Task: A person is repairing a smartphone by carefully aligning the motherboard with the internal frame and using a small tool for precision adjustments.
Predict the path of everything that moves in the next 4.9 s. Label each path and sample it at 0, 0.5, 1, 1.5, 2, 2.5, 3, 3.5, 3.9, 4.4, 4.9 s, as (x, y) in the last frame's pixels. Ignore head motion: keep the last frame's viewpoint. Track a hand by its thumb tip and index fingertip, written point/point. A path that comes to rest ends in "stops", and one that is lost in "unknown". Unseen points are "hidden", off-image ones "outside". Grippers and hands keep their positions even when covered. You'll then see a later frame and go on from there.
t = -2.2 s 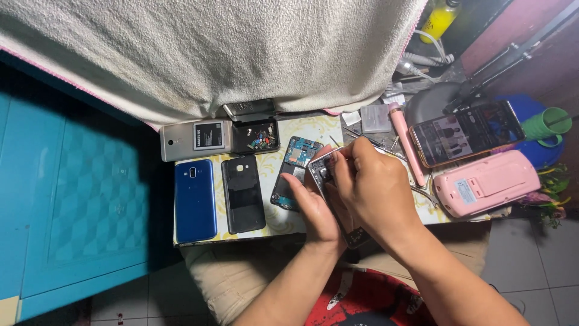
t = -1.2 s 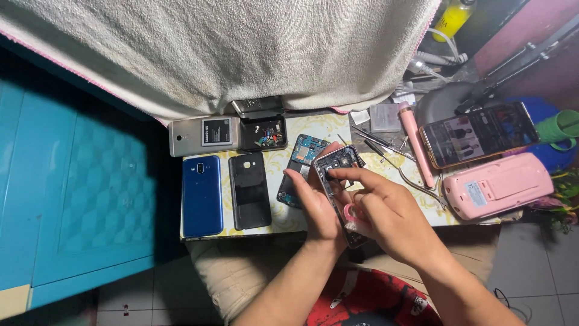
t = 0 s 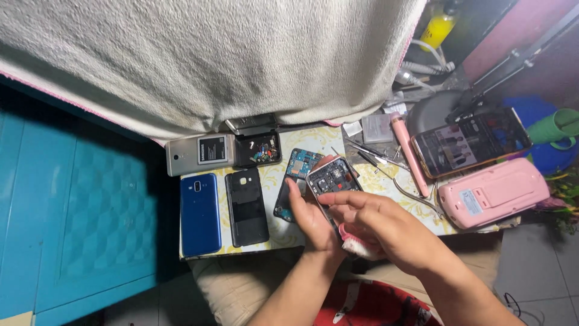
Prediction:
phone internal frame: (341, 199) (346, 210) (348, 215) (349, 214) (295, 236) (250, 243) (278, 222) (329, 218) (341, 221) (338, 210) (334, 209)
phone body with blue motherboard: (295, 181) (295, 181) (295, 181) (295, 181) (295, 181) (290, 189) (315, 163) (320, 153) stops
small pink brush: (357, 243) (341, 187) (334, 175) (363, 183) (371, 156) (377, 134) stops
thin metal pry tool: hidden hidden hidden hidden hidden hidden hidden (388, 179) (388, 179) (388, 179) (370, 166)
left hand: (290, 180)/(329, 162) (313, 179)/(340, 164) (315, 178)/(338, 163) (309, 180)/(336, 161) (245, 209)/(270, 183) (189, 234)/(214, 205) (225, 221)/(239, 199) (267, 211)/(278, 190) (289, 197)/(292, 175) (342, 228)/(319, 193) (349, 235)/(321, 193)
right hand: (347, 215)/(318, 204) (342, 196)/(344, 182) (338, 171)/(346, 170) (361, 153)/(366, 155) (361, 145)/(367, 150) (304, 229)/(280, 199) (335, 182)/(321, 167) (356, 250)/(354, 192) (366, 246)/(364, 194) (388, 186)/(389, 180) (394, 171)/(396, 168)

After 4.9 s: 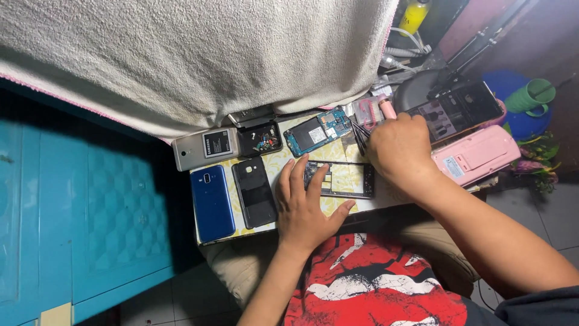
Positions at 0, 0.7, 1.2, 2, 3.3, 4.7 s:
thin metal pry tool: (367, 137) (374, 185) (405, 163) (320, 169) (329, 150) (331, 156)
left hand: (353, 201)/(325, 167) (350, 164)/(352, 158) (324, 180)/(327, 185) (334, 203)/(321, 180) (330, 199)/(322, 180) (331, 199)/(322, 176)
right hand: (387, 144)/(389, 141) (379, 201)/(381, 199) (391, 167)/(378, 170) (331, 182)/(322, 173) (332, 178)/(324, 170) (338, 174)/(331, 170)

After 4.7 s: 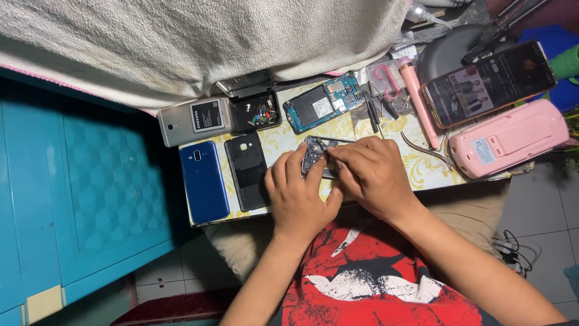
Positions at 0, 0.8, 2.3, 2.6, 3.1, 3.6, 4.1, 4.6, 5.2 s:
phone internal frame: (333, 157) (341, 157) (344, 162) stops
thin metal pry tool: (327, 151) (364, 160) (396, 165) (385, 164) (396, 167) (416, 171) (418, 168) (393, 152) (407, 168)
left hand: (332, 185)/(322, 160) (342, 179)/(324, 159) stops
right hand: (340, 159)/(333, 153) (359, 158)/(353, 154) (389, 162)/(381, 158) (378, 160)/(371, 156) (393, 164)/(384, 160) (407, 167)/(398, 162) (413, 165)/(402, 160) (392, 152)/(382, 146) (391, 161)/(384, 154)

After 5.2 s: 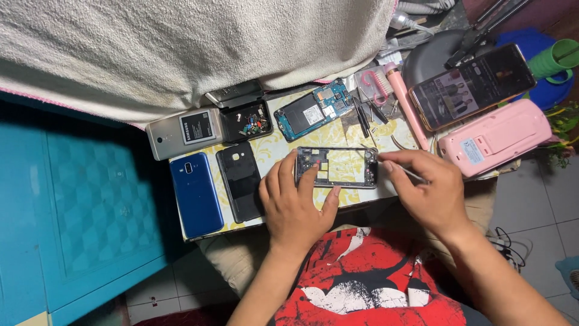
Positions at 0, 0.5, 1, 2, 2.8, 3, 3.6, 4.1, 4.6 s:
thin metal pry tool: (402, 169) (366, 175) (366, 175) (385, 177) (385, 179) (386, 180) (352, 165) (335, 163) (337, 160)
left hand: (338, 187)/(316, 169) (352, 181)/(331, 149) (354, 180)/(331, 150) (355, 182)/(331, 151) (354, 181)/(328, 152) (355, 180)/(326, 152) (349, 181)/(312, 164) (332, 185)/(320, 162) (337, 188)/(321, 159)
right hand: (386, 163)/(379, 156) (363, 176)/(357, 166) (365, 177)/(359, 169) (378, 168)/(371, 161) (380, 172)/(374, 165) (381, 174)/(374, 168) (357, 163)/(349, 152) (337, 163)/(326, 156) (343, 160)/(332, 153)

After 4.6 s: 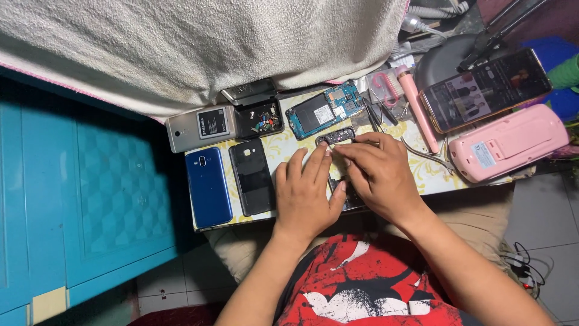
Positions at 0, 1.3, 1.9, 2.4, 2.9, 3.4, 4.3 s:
thin metal pry tool: (344, 158) (366, 158) (357, 161) (347, 156) (349, 158) (356, 157) (347, 154)
left hand: (342, 184)/(328, 156) (352, 186)/(328, 157) (355, 194)/(327, 156) stops
right hand: (349, 158)/(339, 151) (361, 155)/(352, 146) (354, 162)/(358, 159) (345, 159)/(353, 159) (345, 159)/(352, 161) (348, 154)/(355, 158) (348, 158)/(358, 161)

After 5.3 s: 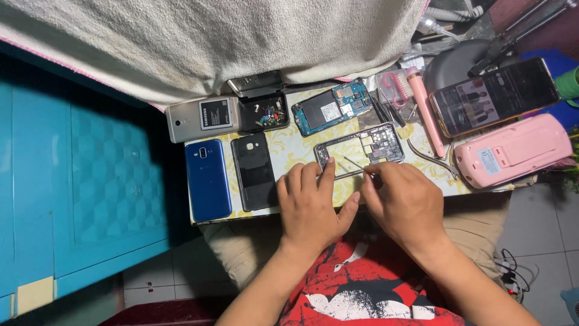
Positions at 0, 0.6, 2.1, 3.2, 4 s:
thin metal pry tool: (364, 169) (339, 167) (367, 153) stops
left hand: (358, 196)/(331, 164) (333, 188)/(326, 162) (333, 186)/(328, 163) (347, 181)/(330, 163) (341, 183)/(328, 165)
right hand: (365, 176)/(370, 174) (341, 169)/(346, 168) (362, 153)/(368, 156) (372, 154)/(369, 150) (375, 154)/(373, 151)

